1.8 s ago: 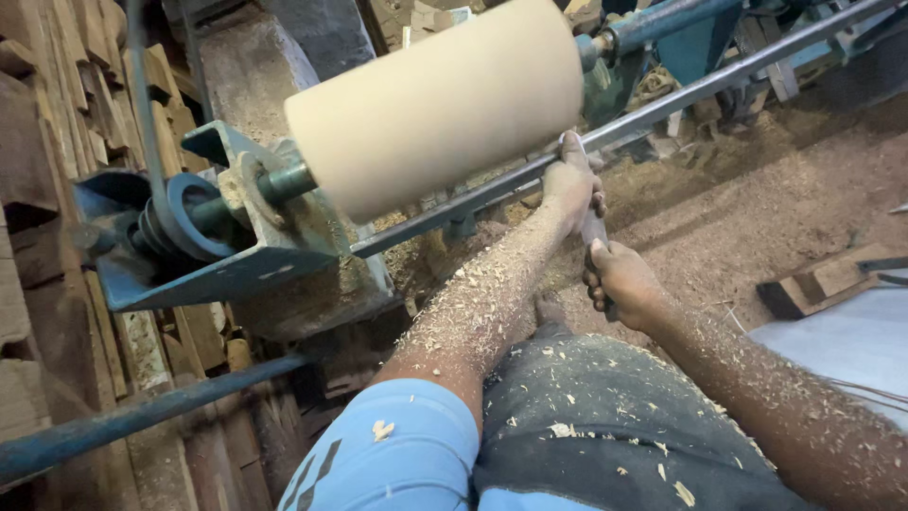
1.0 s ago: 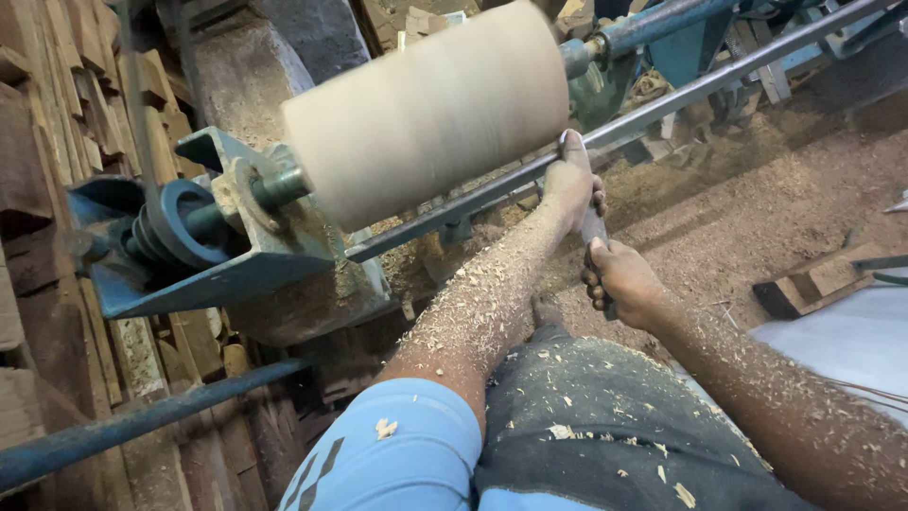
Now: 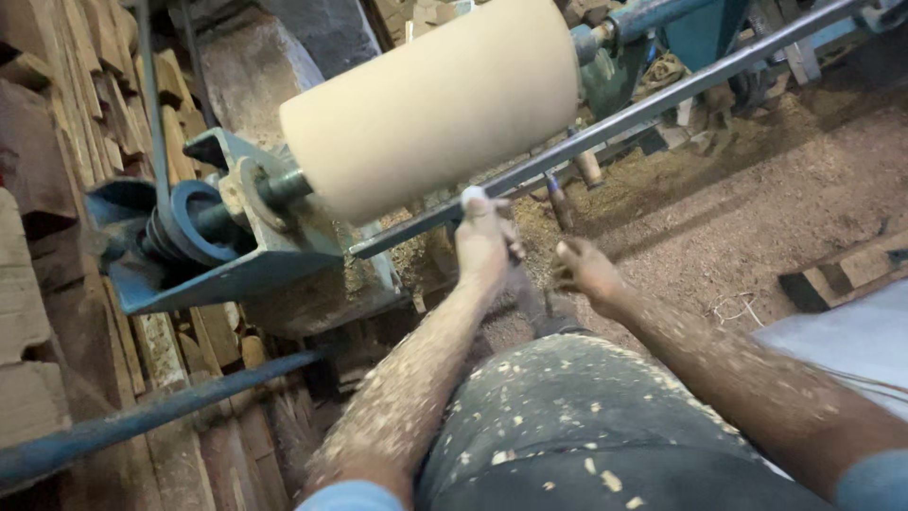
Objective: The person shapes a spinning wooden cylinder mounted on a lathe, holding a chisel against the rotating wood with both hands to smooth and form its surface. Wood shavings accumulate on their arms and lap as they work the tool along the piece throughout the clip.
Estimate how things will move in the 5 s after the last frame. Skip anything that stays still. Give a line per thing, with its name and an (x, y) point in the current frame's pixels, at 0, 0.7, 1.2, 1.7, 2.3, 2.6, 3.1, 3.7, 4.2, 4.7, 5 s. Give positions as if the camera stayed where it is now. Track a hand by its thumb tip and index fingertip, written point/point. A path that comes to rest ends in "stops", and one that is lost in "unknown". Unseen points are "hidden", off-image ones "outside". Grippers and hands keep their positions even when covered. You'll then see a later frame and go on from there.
flat steel turning chisel: (522, 288) (426, 381) (456, 359) (559, 259) (586, 234) (597, 230) (604, 226) (605, 222) (611, 221) stops
tool with dark wooden handle: (560, 204) (525, 199) (511, 208) stops
left hand: (470, 198)/(508, 205) (360, 315)/(393, 314) (403, 283)/(431, 288) (502, 178)/(542, 194) (542, 142)/(580, 166) (554, 137)/(589, 160) (561, 131)/(598, 155) (567, 126)/(600, 148) (571, 126)/(607, 149) stops
right hand: (560, 248)/(560, 246) (519, 207)/(518, 195) (521, 218)/(530, 192) (575, 298)/(567, 299) (594, 253)/(591, 276) (604, 250)/(603, 272) (611, 246)/(609, 265) (613, 241)/(611, 263) (620, 243)/(616, 264) stops

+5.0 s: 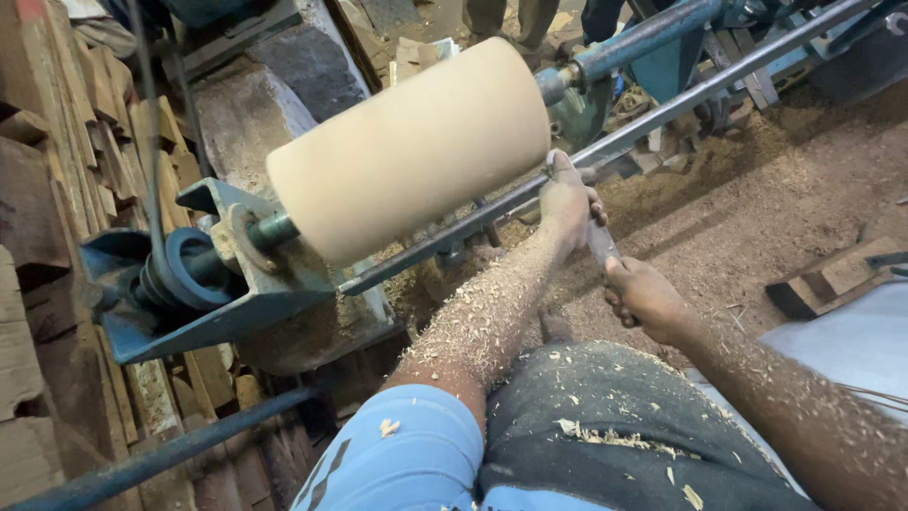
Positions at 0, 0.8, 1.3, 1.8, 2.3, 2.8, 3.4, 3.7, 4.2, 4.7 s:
flat steel turning chisel: (600, 241) (593, 247) (586, 251) (570, 256) (551, 262) (522, 272) (544, 264) (554, 261) (564, 255) (576, 252)
left hand: (556, 153)/(592, 174) (545, 158)/(582, 178) (537, 163)/(580, 182) (518, 171)/(555, 191) (493, 184)/(533, 202) (451, 204)/(493, 217) (477, 193)/(522, 210) (490, 184)/(533, 204) (509, 177)/(545, 203) (525, 168)/(561, 195)
right hand: (609, 262)/(609, 282) (603, 265)/(604, 287) (596, 269)/(596, 290) (582, 273)/(584, 295) (563, 279)/(567, 299) (537, 286)/(545, 307) (561, 274)/(568, 303) (569, 272)/(575, 302) (575, 270)/(576, 298) (589, 268)/(586, 292)

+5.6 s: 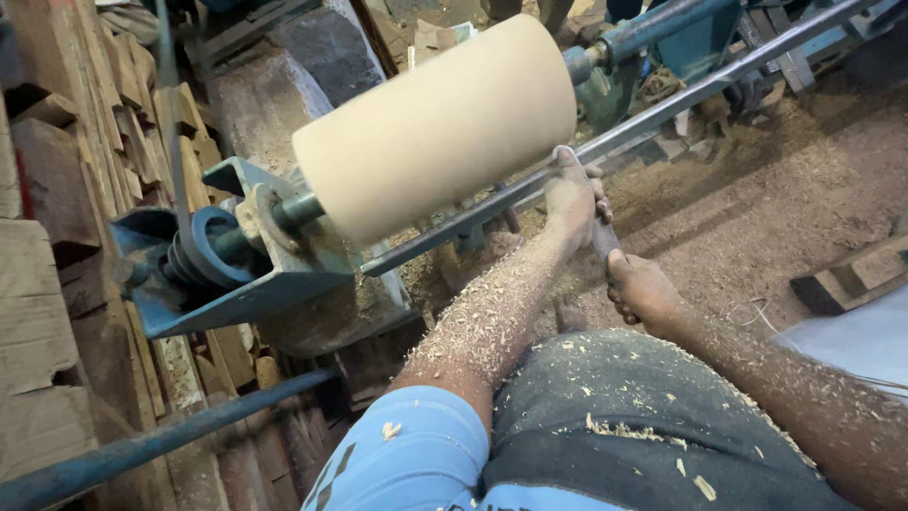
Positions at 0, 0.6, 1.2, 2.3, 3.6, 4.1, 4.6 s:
flat steel turning chisel: (604, 238) (582, 247) (568, 252) (546, 259) (525, 266) (539, 258) (554, 255)
left hand: (559, 147)/(596, 175) (531, 164)/(564, 189) (509, 172)/(549, 193) (482, 186)/(524, 203) (448, 200)/(493, 213) (469, 189)/(510, 209) (488, 182)/(528, 205)
right hand: (614, 253)/(612, 280) (593, 261)/(595, 288) (580, 264)/(584, 292) (561, 270)/(571, 296) (541, 273)/(550, 299) (554, 270)/(566, 297) (568, 265)/(576, 293)

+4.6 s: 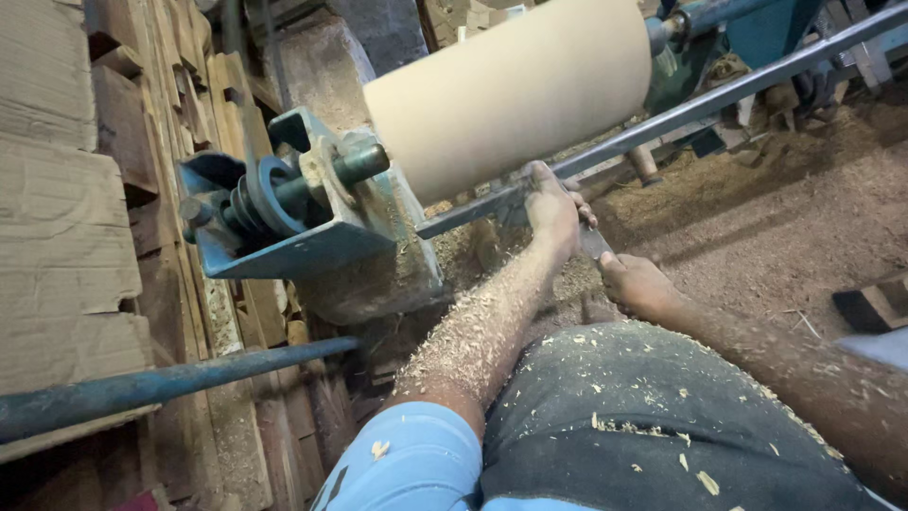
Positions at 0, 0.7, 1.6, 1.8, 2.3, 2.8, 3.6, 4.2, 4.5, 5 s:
flat steel turning chisel: (593, 243) (607, 238) (622, 234) (624, 235) (634, 232) (645, 230) (648, 228) (639, 231) (628, 235) (601, 242)
left hand: (533, 164)/(571, 190) (553, 153)/(589, 181) (577, 146)/(609, 178) (580, 144)/(613, 175) (588, 139)/(620, 172) (609, 133)/(639, 168) (629, 127)/(657, 163) (607, 132)/(639, 167) (592, 141)/(625, 175) (549, 158)/(582, 185)
right hand: (605, 254)/(611, 284) (617, 254)/(619, 283) (632, 250)/(631, 279) (635, 252)/(633, 280) (642, 250)/(638, 278) (652, 245)/(648, 274) (653, 244)/(645, 271) (645, 250)/(638, 275) (634, 254)/(631, 284) (614, 258)/(613, 288)

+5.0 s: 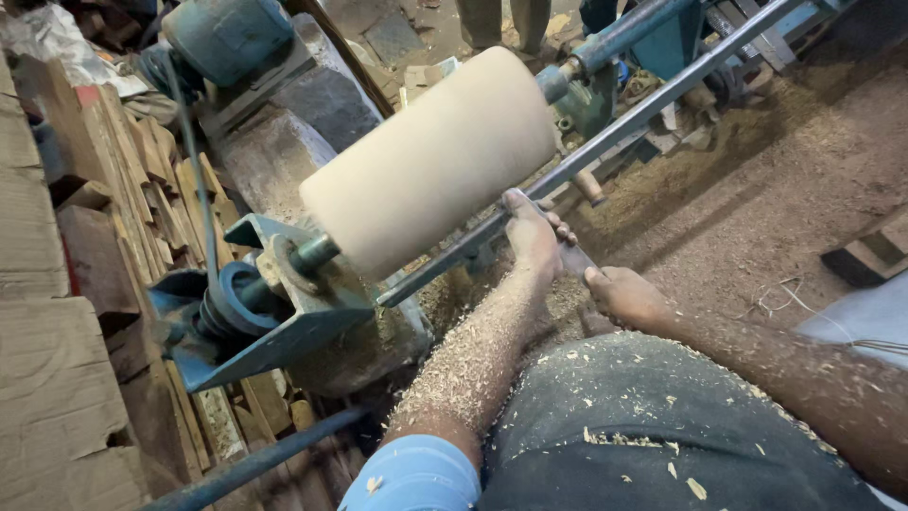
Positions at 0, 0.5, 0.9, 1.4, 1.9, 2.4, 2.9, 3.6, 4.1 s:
flat steel turning chisel: (575, 260) (593, 257) (605, 247) (608, 243) (612, 238) (608, 243) (602, 247) (591, 251) (580, 256)
left hand: (505, 193)/(542, 210) (527, 183)/(569, 202) (542, 167)/(585, 190) (553, 160)/(594, 181) (563, 151)/(601, 173) (554, 160)/(595, 181) (544, 164)/(588, 191) (531, 176)/(569, 196) (517, 183)/(557, 199)
right hand: (592, 272)/(599, 300) (607, 264)/(613, 296) (617, 261)/(620, 291) (616, 257)/(617, 284) (621, 249)/(621, 279) (618, 258)/(619, 286) (612, 261)/(614, 291) (602, 267)/(607, 297) (593, 266)/(599, 294)

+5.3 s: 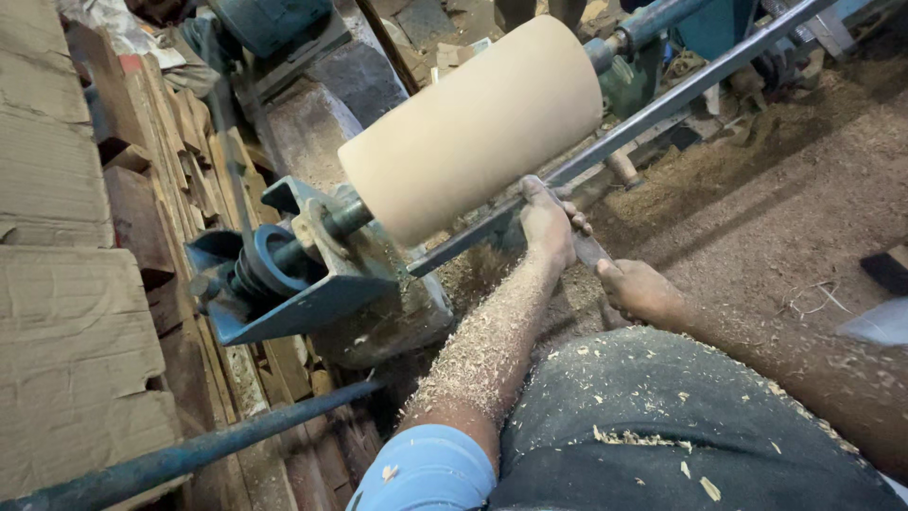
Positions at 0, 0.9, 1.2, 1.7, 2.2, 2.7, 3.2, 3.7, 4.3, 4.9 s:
flat steel turning chisel: (587, 251) (571, 256) (576, 254) (588, 250) (598, 245) (607, 242) (616, 239) (621, 238) (627, 238) (633, 232)
left hand: (521, 180)/(561, 196) (500, 193)/(543, 206) (502, 189)/(547, 203) (518, 182)/(562, 198) (531, 174)/(573, 190) (543, 166)/(584, 187) (554, 162)/(591, 184) (560, 159)/(600, 183) (569, 154)/(606, 180) (583, 146)/(621, 173)
right hand: (601, 261)/(608, 289) (585, 267)/(595, 295) (591, 265)/(600, 292) (605, 259)/(613, 289) (613, 258)/(620, 286) (624, 256)/(630, 286) (628, 252)/(635, 282) (632, 250)/(636, 280) (638, 251)/(643, 283) (643, 248)/(645, 275)

